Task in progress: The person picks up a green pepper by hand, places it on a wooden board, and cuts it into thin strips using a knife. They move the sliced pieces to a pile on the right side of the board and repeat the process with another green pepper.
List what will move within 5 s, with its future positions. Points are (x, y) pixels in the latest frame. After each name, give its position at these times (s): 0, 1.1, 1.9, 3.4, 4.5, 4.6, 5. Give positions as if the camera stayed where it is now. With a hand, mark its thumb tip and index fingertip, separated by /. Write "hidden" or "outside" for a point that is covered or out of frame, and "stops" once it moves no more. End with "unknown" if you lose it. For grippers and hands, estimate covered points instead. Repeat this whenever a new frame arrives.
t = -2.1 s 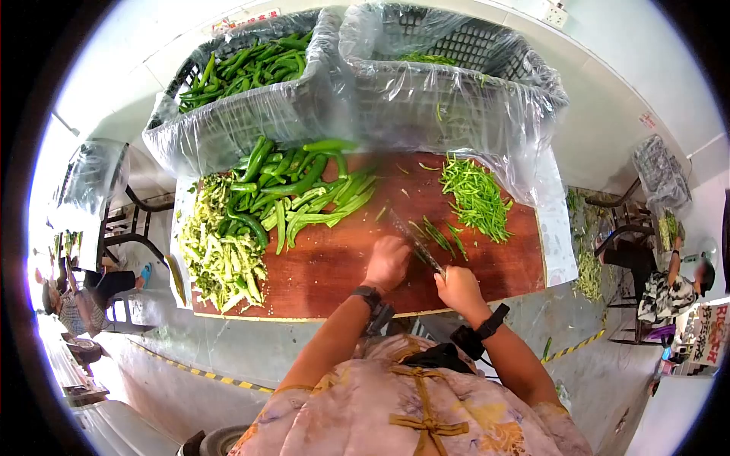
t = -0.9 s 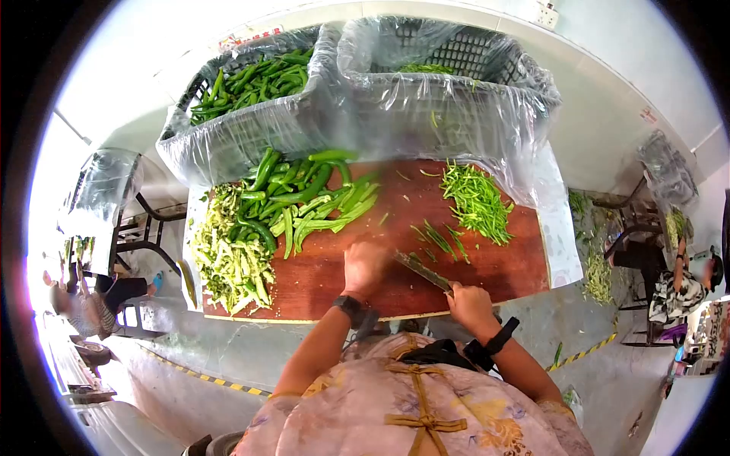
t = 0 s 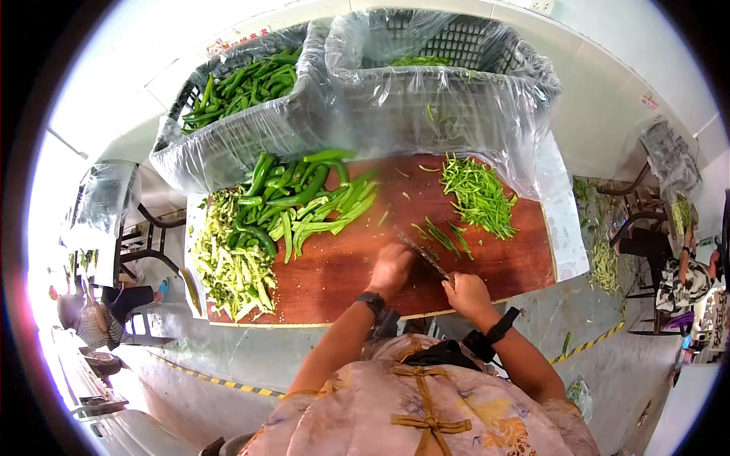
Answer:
kitchen cleaver: (425, 255) (438, 250) (458, 263) (463, 262) (446, 265) (441, 254) (453, 267)
green pepper piece: (319, 228) (319, 228) (319, 222) (418, 251) stops
left hand: (410, 257)/(411, 256) (353, 256)/(354, 252) (326, 229)/(326, 214) (429, 278)/(438, 262) (438, 283)/(446, 269) stops
right hand: (444, 280)/(454, 283) (465, 274)/(470, 265) (473, 288)/(479, 285) (478, 290)/(484, 285) (465, 284)/(471, 283) (458, 272)/(464, 271) (473, 289)/(476, 284)

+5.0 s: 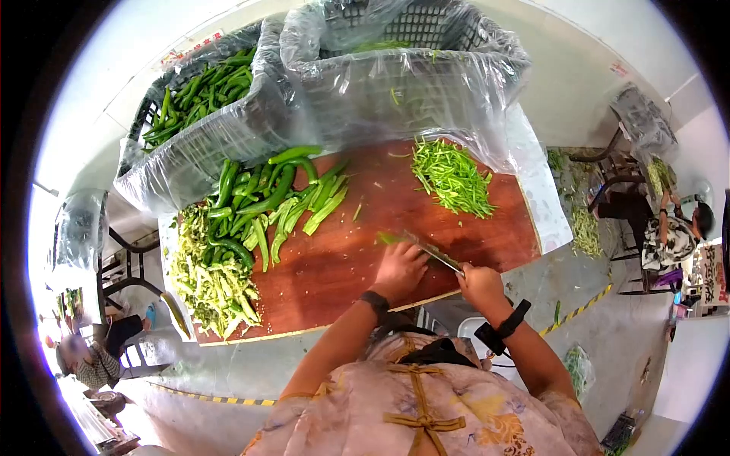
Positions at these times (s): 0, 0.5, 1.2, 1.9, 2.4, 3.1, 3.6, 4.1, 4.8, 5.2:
kitchen cleaver: (436, 253) (428, 232) (420, 240) (420, 242) (437, 251) (434, 250) (422, 240) (440, 247) (438, 244) (430, 241)
right hand: (458, 272)/(462, 267) (448, 250)/(453, 249) (444, 258)/(451, 258) (440, 259)/(448, 258) (460, 272)/(468, 271) (457, 268)/(463, 266) (443, 258)/(449, 259) (464, 270)/(470, 269) (458, 264)/(465, 263) (450, 260)/(457, 261)

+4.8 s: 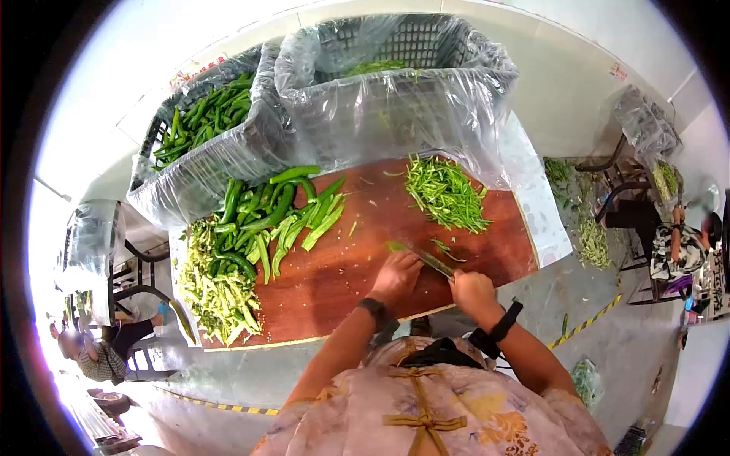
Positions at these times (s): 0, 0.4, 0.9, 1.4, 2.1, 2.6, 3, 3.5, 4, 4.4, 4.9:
kitchen cleaver: (430, 260) (422, 257) (431, 263) (425, 236) (418, 255) (414, 250) (432, 260) (429, 262) (429, 260) (413, 249) (430, 262)
right hand: (449, 279)/(458, 278) (442, 275)/(450, 276) (453, 286)/(461, 285) (446, 259)/(453, 260) (440, 277)/(447, 277) (435, 269)/(442, 270) (451, 280)/(457, 275) (450, 287)/(456, 284) (449, 280)/(457, 278) (435, 267)/(443, 267) (452, 283)/(459, 283)

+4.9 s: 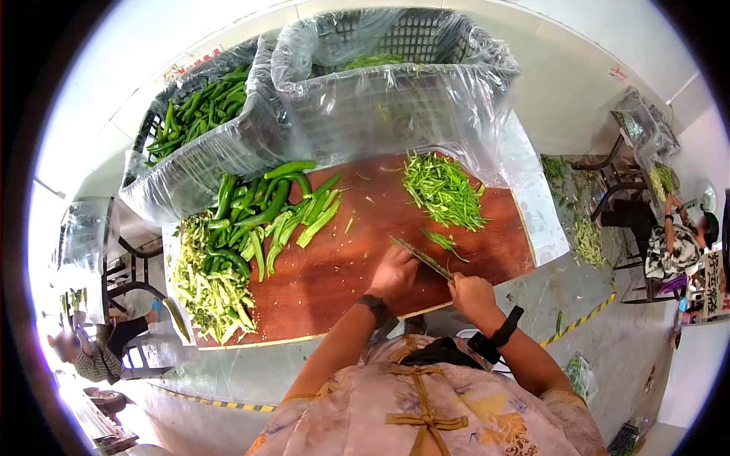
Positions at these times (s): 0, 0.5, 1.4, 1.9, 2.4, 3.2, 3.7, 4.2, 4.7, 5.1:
kitchen cleaver: (428, 260) (410, 230) (425, 259) (413, 253) (407, 241) (400, 228) (421, 263) (417, 243) (407, 252) (417, 257)
right hand: (449, 282)/(457, 281) (433, 251)/(443, 253) (442, 275)/(450, 274) (436, 273)/(442, 271) (426, 261)/(435, 259) (421, 248)/(430, 249) (443, 287)/(452, 287) (435, 264)/(444, 264) (427, 274)/(435, 274) (437, 274)/(447, 274)

